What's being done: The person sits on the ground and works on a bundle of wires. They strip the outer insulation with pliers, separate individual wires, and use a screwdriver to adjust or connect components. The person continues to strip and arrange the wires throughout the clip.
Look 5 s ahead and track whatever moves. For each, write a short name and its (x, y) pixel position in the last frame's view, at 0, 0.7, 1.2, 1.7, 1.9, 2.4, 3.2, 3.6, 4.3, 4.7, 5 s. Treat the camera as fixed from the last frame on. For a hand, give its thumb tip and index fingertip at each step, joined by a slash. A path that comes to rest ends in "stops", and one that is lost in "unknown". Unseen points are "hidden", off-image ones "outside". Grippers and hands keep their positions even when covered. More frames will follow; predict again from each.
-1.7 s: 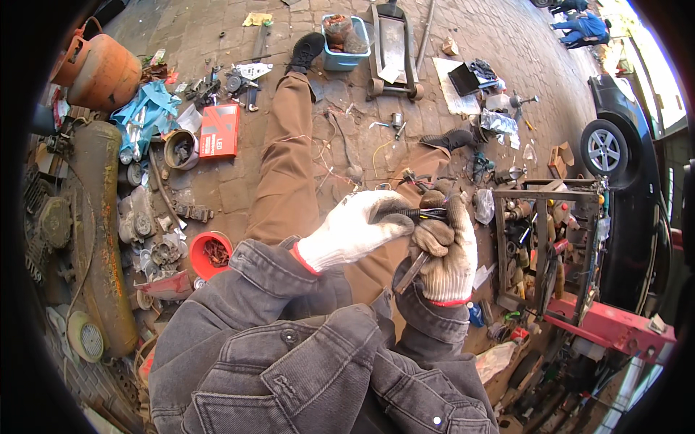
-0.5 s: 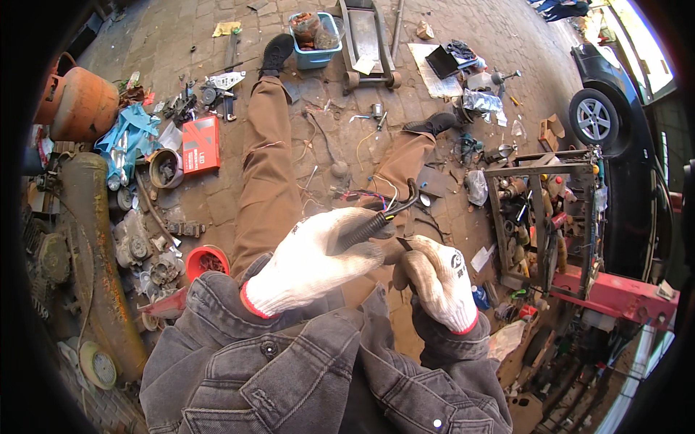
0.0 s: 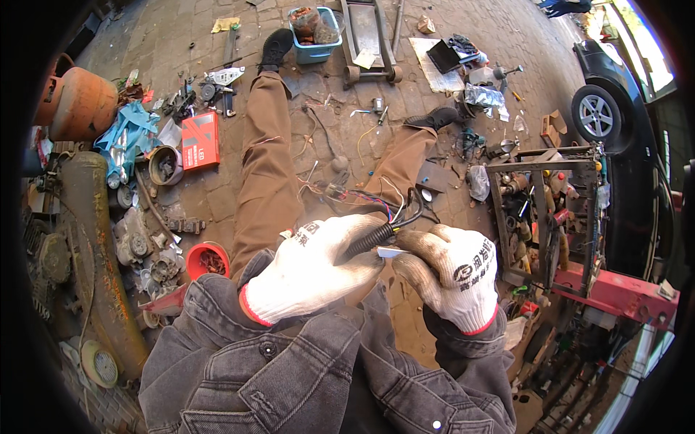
multicolored wire harness: (400, 220) (391, 216) (405, 223) (396, 224) (390, 217) (385, 227) (389, 211) (389, 186) (436, 163) (443, 160) (435, 161)
black corrugated wire sleeve: (369, 240) (371, 232) (378, 232) (368, 212) (360, 206) (326, 195) (286, 183) (232, 165) (325, 173) (337, 128) (301, 160)
thin metal blade knife: (391, 252) (388, 234) (382, 256) (376, 280) (368, 282) (381, 276) (396, 268) (459, 250) (430, 238) (439, 267) (436, 282)
left hand: (372, 263)/(374, 222) (370, 253)/(372, 218) (371, 256)/(374, 227) (365, 226)/(373, 204) (357, 210)/(366, 199) (346, 200)/(351, 204) (228, 118)/(245, 133) (144, 127)/(156, 144) (274, 150)/(266, 126) (364, 182)/(362, 143) (371, 158)/(357, 127)
right hand: (399, 260)/(405, 235) (398, 243)/(406, 222) (410, 244)/(389, 234) (419, 225)/(392, 221) (402, 238)/(385, 219) (348, 248)/(355, 225) (452, 232)/(438, 226) (513, 213)/(505, 200) (498, 173)/(484, 160) (528, 188)/(511, 167) (524, 189)/(504, 168)

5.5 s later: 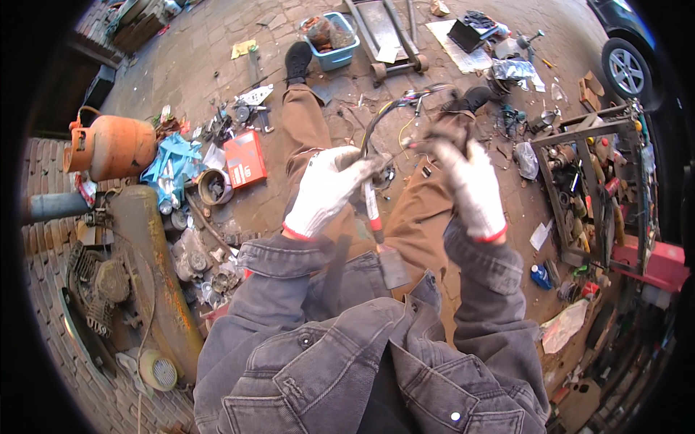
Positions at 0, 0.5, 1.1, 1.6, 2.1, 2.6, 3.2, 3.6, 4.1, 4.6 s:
multicolored wire harness: (375, 122) (361, 127) (414, 169) (394, 163) (375, 156) (351, 156) (362, 165) (365, 163) (371, 160) (369, 156)
black corrugated wire sleeve: (347, 159) (366, 202) (377, 206) (387, 210) (367, 194) (360, 202) (369, 211) hidden hidden hidden
thin metal blade knife: hidden hidden (454, 224) (466, 198) hidden hidden (412, 220) (410, 217) (405, 221) (401, 225)
left hand: (372, 163)/(373, 169) (366, 149)/(381, 154) (405, 214)/(418, 195) (411, 232)/(419, 192) (387, 210)/(395, 182) (387, 216)/(382, 170) (384, 226)/(379, 187) (389, 213)/(393, 196) (381, 197)/(390, 188) (374, 188)/(380, 180)
right hand: (438, 146)/(430, 139) (396, 246)/(393, 224) (427, 241)/(400, 230) (426, 238)/(432, 211) (481, 259)/(468, 228) (474, 241)/(460, 218) (421, 242)/(424, 222) (419, 238)/(421, 223) (420, 246)/(418, 242) (423, 252)/(424, 239)

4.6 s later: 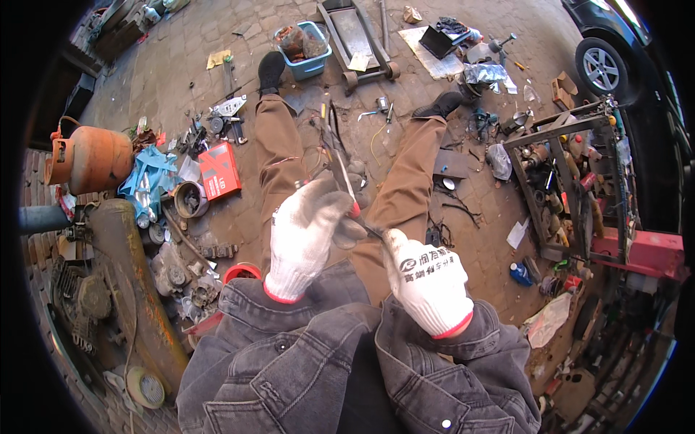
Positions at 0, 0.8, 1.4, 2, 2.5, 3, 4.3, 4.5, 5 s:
multicolored wire harness: (337, 163) (340, 149) (338, 145) (326, 155) (331, 156) (331, 157) (345, 165) (357, 168) (324, 186)
thin metal blade knife: (371, 230) hidden hidden (386, 209) hidden hidden (375, 223) hidden hidden
left hand: (342, 194)/(349, 186) (337, 190)/(340, 184) (342, 195)/(341, 182) (337, 186)/(347, 187) (345, 187)/(352, 189) (346, 189)/(352, 192) (343, 194)/(343, 181) (359, 210)/(356, 187) (344, 226)/(334, 212)
right hand: (395, 255)/(395, 243) (368, 229)/(375, 208) (371, 226)/(380, 207) (398, 225)/(393, 195) (393, 222)/(384, 189) (391, 219)/(382, 189) (401, 240)/(389, 211) (411, 215)/(407, 188) (497, 150)/(490, 150)

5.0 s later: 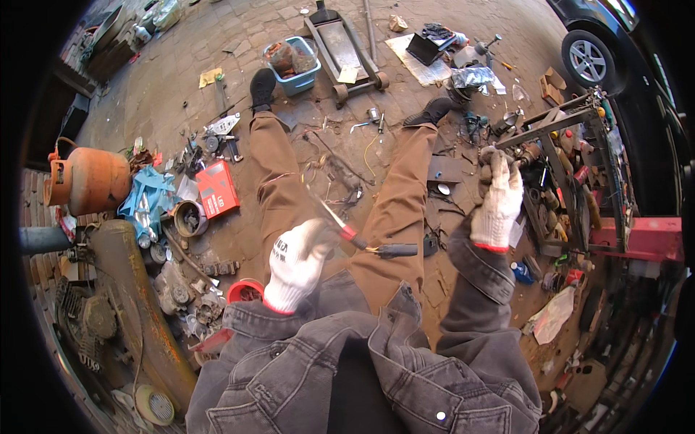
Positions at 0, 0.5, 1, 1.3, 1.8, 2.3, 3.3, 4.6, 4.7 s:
multicolored wire harness: (320, 201) (363, 187) (402, 174) (480, 161) (441, 188) (381, 176) (400, 205) (386, 198) (385, 197)
black corrugated wire sleeve: hidden hidden hidden hidden (261, 175) (372, 185) (329, 187) (495, 255) (495, 255)
left hand: (342, 239)/(332, 225) (356, 247)/(357, 239) (373, 249)/(368, 236) (355, 263)/(348, 254) (269, 176)/(259, 148) (376, 195)/(379, 175) (363, 183)/(364, 172) (351, 238)/(347, 227) (352, 237)/(349, 228)
right hand: (486, 155)/(479, 155) (354, 215)/(351, 198) (416, 145)/(405, 148) (501, 143)/(492, 144) (470, 162)/(455, 164) (355, 202)/(351, 185) (395, 190)/(385, 192) (370, 210)/(361, 204) (369, 209)/(362, 205)

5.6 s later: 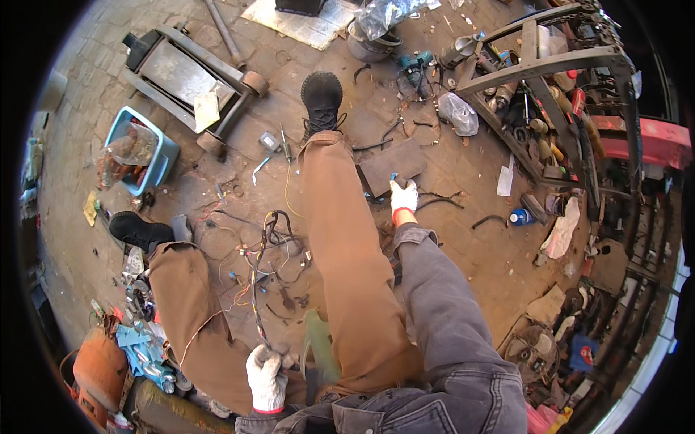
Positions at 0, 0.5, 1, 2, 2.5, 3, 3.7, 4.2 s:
multicolored wire harness: (258, 277) (259, 285) (259, 360) (172, 353) (192, 315) (209, 306) (207, 290) (205, 266)
small blue connector: (393, 177) (402, 173) (366, 385) (217, 385) (243, 348) (239, 351) (235, 355) (234, 340)
left hand: (274, 355)/(278, 347) (275, 358)/(287, 366) (333, 412)/(324, 389) (209, 390)/(213, 376) (246, 358)/(241, 343) (255, 366)/(250, 355) (238, 364)/(232, 349) (238, 348)/(233, 336)
right hand: (393, 182)/(407, 181) (395, 180)/(402, 175) (362, 402)/(352, 385) (288, 306)/(285, 294) (296, 289)/(306, 272) (254, 363)/(266, 348) (396, 255)/(411, 263) (393, 258)/(417, 264)

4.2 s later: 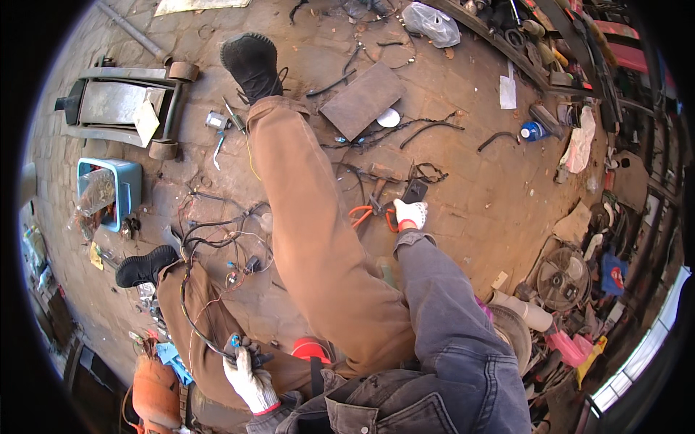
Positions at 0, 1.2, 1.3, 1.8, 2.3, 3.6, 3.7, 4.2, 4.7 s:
multicolored wire harness: (187, 277) (188, 270) (188, 275) (205, 326) (271, 419) (301, 411) (303, 408) (302, 406) (287, 390)
small blue connector: (235, 340) (240, 331) (240, 334) (254, 351) (317, 416) (312, 414) (312, 411) (313, 410) (306, 392)
dark smartphone: (414, 194) (365, 101) stops
green and yellow pliers: hidden (411, 194) (415, 196) (462, 258) (448, 329) (366, 413) (366, 412) (378, 416) (368, 385)
left hand: (239, 348)/(233, 336) (244, 340)/(240, 328) (244, 342)/(239, 329) (260, 360)/(254, 343) (326, 427)/(310, 408) (321, 417)/(303, 415) (322, 415)/(303, 413) (318, 417)/(305, 406) (311, 400)/(308, 388)
right hand: (395, 200)/(424, 202) (398, 200)/(412, 202) (403, 203)/(411, 207) (473, 270)/(469, 271) (459, 351)/(440, 328) (388, 422)/(378, 415) (391, 423)/(386, 415) (406, 428)/(407, 417) (390, 394)/(370, 385)

